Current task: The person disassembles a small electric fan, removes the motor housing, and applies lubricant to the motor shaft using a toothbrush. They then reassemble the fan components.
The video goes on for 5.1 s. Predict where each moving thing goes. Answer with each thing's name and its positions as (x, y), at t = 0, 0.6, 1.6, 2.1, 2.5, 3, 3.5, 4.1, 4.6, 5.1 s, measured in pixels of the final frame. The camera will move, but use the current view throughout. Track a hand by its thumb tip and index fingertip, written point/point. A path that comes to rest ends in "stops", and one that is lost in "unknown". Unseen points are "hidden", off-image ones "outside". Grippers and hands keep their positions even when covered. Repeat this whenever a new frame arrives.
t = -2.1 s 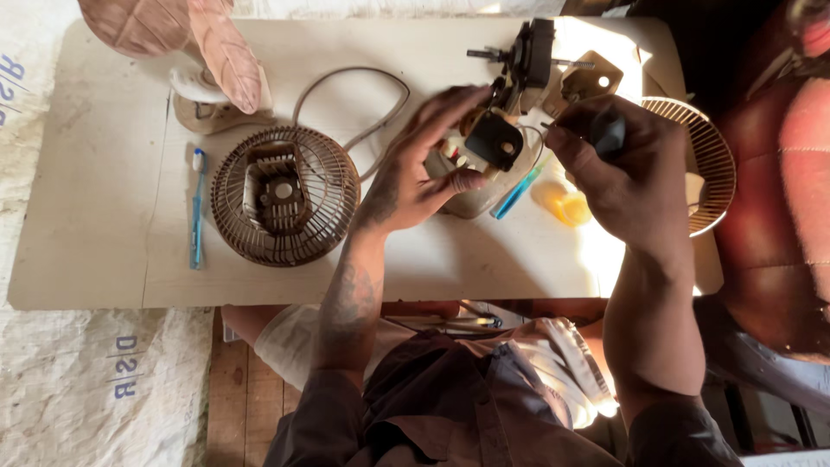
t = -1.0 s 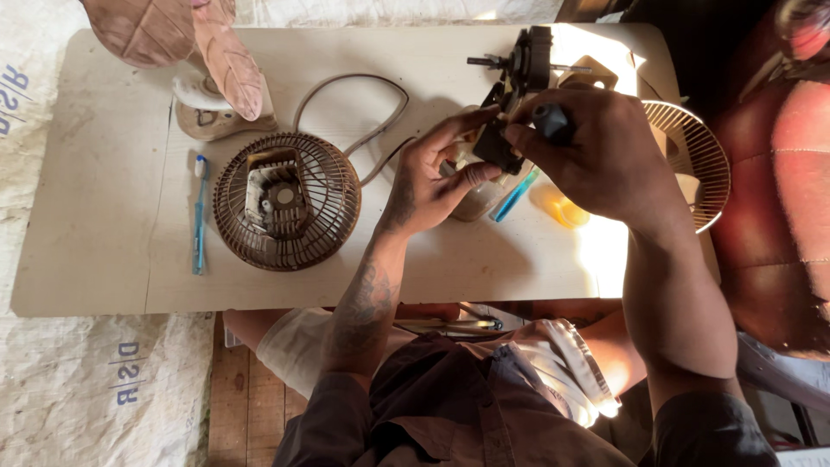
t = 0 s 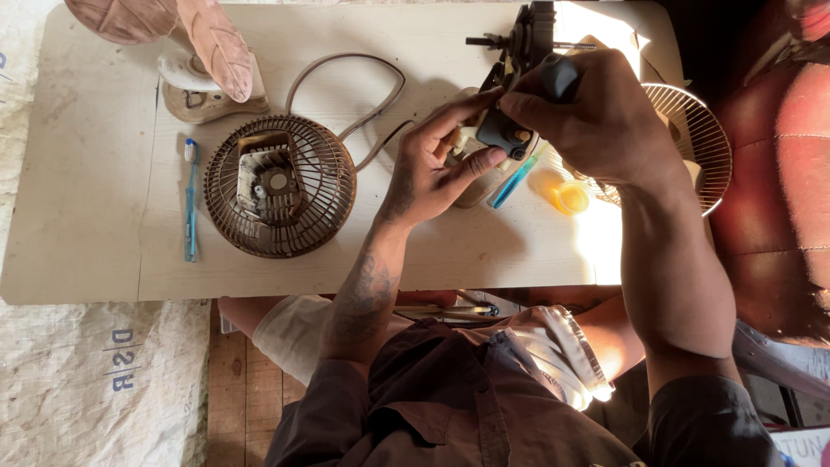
black-handled screwdriver: (554, 80) (558, 72) (566, 69) (572, 64) (575, 71) (564, 77) (568, 85) (618, 48) (615, 70) (605, 95)
black and cream oscillation gearbox: (503, 131) (499, 130) (499, 130) (502, 130) (505, 130) (503, 128) (509, 128) (517, 123) stops
left hand: (500, 157)/(496, 99) (495, 144)/(496, 99) (494, 112)/(496, 82) (497, 113)/(499, 84) (501, 111)/(505, 81) (514, 130)/(507, 81) (521, 126)/(511, 80) (530, 124)/(516, 82) stops
right hand: (509, 103)/(505, 106) (502, 106)/(535, 85) (562, 72)/outside (572, 71)/outside (576, 77)/(649, 1) (550, 95)/(587, 28) (559, 93)/(639, 4) (600, 95)/outside (596, 106)/outside (593, 128)/(680, 9)

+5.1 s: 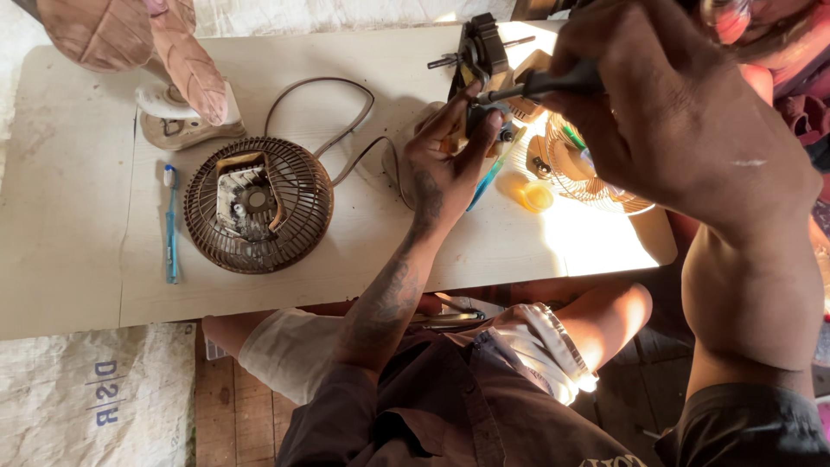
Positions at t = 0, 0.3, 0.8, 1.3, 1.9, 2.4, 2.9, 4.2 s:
black-handled screwdriver: (551, 83) (571, 63) (547, 84) (561, 80) (561, 89) (559, 81) (571, 85) (638, 142)
black and cream oscillation gearbox: (482, 119) (490, 123) (483, 122) (484, 124) (488, 122) (485, 123) (487, 128) (467, 132)
left hand: (495, 117)/(482, 82) (502, 117)/(488, 82) (497, 118)/(484, 84) (493, 121)/(481, 84) (498, 118)/(483, 83) (498, 119)/(482, 81) (499, 124)/(487, 90) (448, 141)/(445, 121)
right hand: (545, 114)/(602, 5) (555, 97)/(594, 10) (539, 113)/(575, 61) (538, 120)/(585, 16) (551, 117)/(595, 56) (551, 115)/(593, 33) (572, 113)/(616, 63) (690, 125)/(660, 119)

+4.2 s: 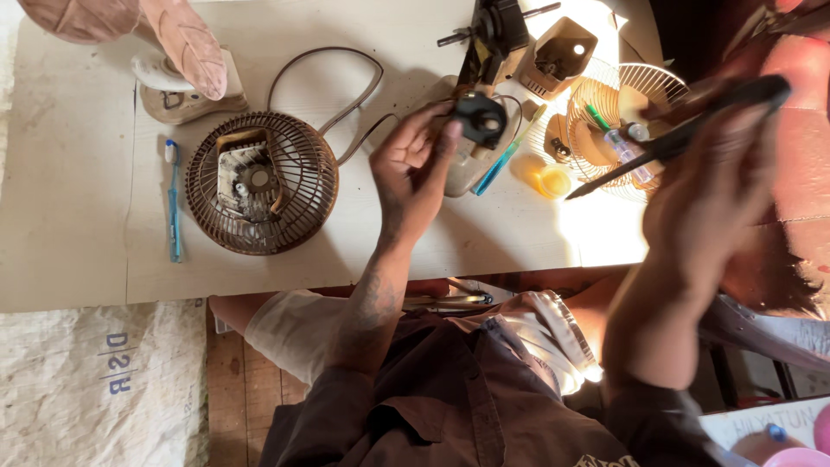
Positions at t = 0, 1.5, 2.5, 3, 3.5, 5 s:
black-handled screwdriver: (674, 140) (441, 212) stops
black and cream oscillation gearbox: (477, 119) (409, 100) (387, 63) (392, 42) (390, 46) (387, 57)
left hand: (455, 131)/(453, 107) (423, 152)/(353, 86) (405, 92)/(353, 36) (408, 75)/(357, 15) (403, 79)/(362, 23) (403, 88)/(359, 29)
right hand: (740, 125)/(704, 114) (436, 230)/(429, 207) (440, 229)/(444, 194) (438, 234)/(443, 197) (437, 233)/(442, 197) (489, 61)/(538, 21)

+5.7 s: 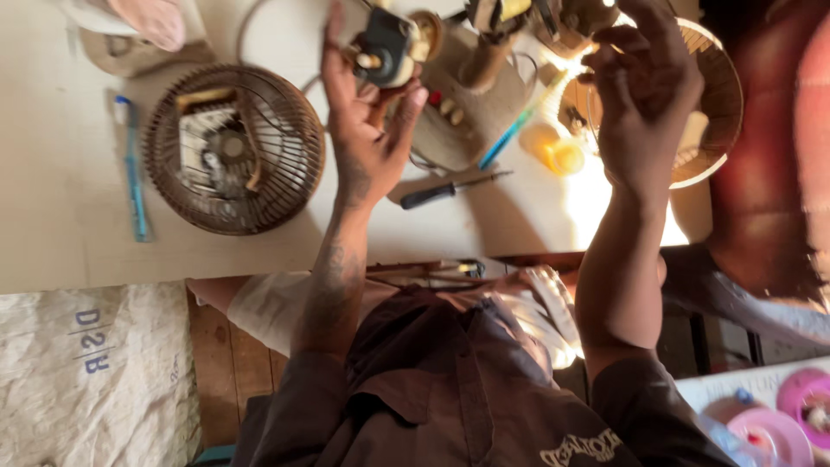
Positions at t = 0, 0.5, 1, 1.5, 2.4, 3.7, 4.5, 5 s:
dark fan motor with shaft: (508, 10) (508, 10) (508, 10) (508, 10) (508, 10) outside outside outside
metal motor bearing bracket: (575, 118) (575, 118) (576, 107) (578, 96) (605, 111) outside outside outside
left hand: (418, 92)/(337, 30) (422, 153)/(406, 122) (403, 170)/(400, 154) (406, 170)/(403, 154) (389, 182)/(385, 160) (491, 16)/outside (543, 85)/outside (514, 79)/outside
right hand: (603, 55)/(616, 12) (602, 141)/(608, 130) (568, 116)/(576, 112) (577, 101)/(590, 106) (598, 118)/(602, 95) (569, 10)/(574, 22) outside outside

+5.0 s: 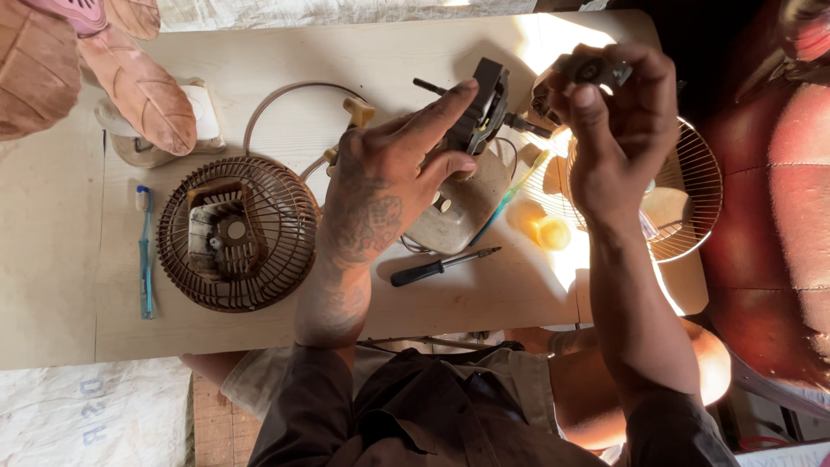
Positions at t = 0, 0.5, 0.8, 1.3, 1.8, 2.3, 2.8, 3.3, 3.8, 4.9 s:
dark fan motor with shaft: (477, 106) (472, 106) (470, 110) (470, 106) (486, 108) (490, 111) (483, 114) (478, 121) (474, 119) (488, 121)
metal motor bearing bracket: (590, 70) (544, 131) (542, 129) (573, 112) (539, 120) (525, 131) (512, 172) (552, 151) (531, 156) (504, 134)
left hand: (476, 168)/(469, 92) (470, 163)/(462, 82) (469, 164)/(463, 87) (477, 148)/(464, 87) (433, 110)/(442, 80) (528, 155)/(471, 61) (485, 160)/(480, 80) (464, 169)/(480, 89) (454, 160)/(473, 87) (467, 163)/(487, 89)
right hand: (574, 90)/(597, 62) (535, 159)/(558, 128) (530, 173)/(558, 119) (562, 148)/(588, 102) (537, 144)/(542, 103) (525, 159)/(536, 118) (514, 215)/(514, 176) (536, 192)/(569, 129) (513, 194)/(551, 137) (500, 159)/(521, 130)

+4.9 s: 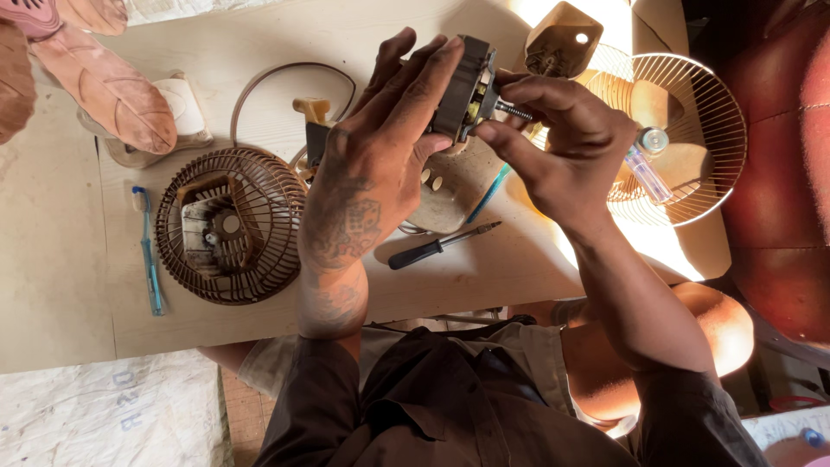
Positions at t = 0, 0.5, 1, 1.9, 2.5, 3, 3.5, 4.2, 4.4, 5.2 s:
metal motor bearing bracket: (486, 100) (490, 101) (485, 103) (483, 122) (477, 130) (472, 125) (480, 127) (485, 117) (488, 116) (504, 93)
left hand: (448, 137)/(456, 50) (452, 137)/(454, 55) (447, 140)/(454, 53) (454, 139)/(474, 64) (428, 135)/(434, 74) (423, 132)/(431, 77) (452, 148)/(434, 79) (457, 156)/(441, 83) (459, 154)/(440, 79) (393, 83)/(393, 61)
right hand: (484, 129)/(506, 93) (471, 135)/(502, 75) (469, 134)/(499, 82) (499, 123)/(499, 54) (513, 109)/(507, 63) (502, 106)/(501, 67) (511, 103)/(501, 58) (506, 93)/(514, 50) (515, 89)/(517, 58) (470, 149)/(508, 32)

